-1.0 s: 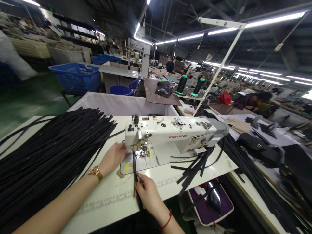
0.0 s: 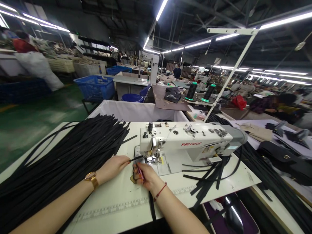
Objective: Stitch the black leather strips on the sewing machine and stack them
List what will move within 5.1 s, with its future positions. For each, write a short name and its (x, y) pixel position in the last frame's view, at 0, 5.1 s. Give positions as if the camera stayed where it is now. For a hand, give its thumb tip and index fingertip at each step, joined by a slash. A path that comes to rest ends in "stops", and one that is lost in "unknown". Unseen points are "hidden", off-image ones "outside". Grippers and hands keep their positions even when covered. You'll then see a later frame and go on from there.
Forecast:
black leather strip: (152, 205) (150, 198)
left hand: (130, 161)/(129, 166) (145, 183)/(149, 174)

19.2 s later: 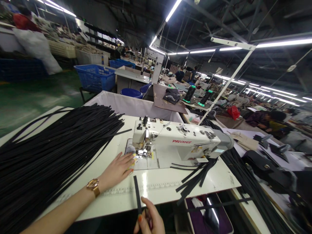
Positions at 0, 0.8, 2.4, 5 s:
black leather strip: hidden (135, 188) (138, 164) (135, 183)
small thread snips: hidden (139, 169) (134, 175) hidden

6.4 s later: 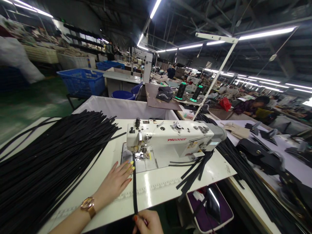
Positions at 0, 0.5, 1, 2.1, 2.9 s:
right hand: (134, 214)/(132, 231) (134, 213)/(133, 232) (135, 214)/(133, 232) (135, 215)/(135, 231) (141, 218)/(138, 233)

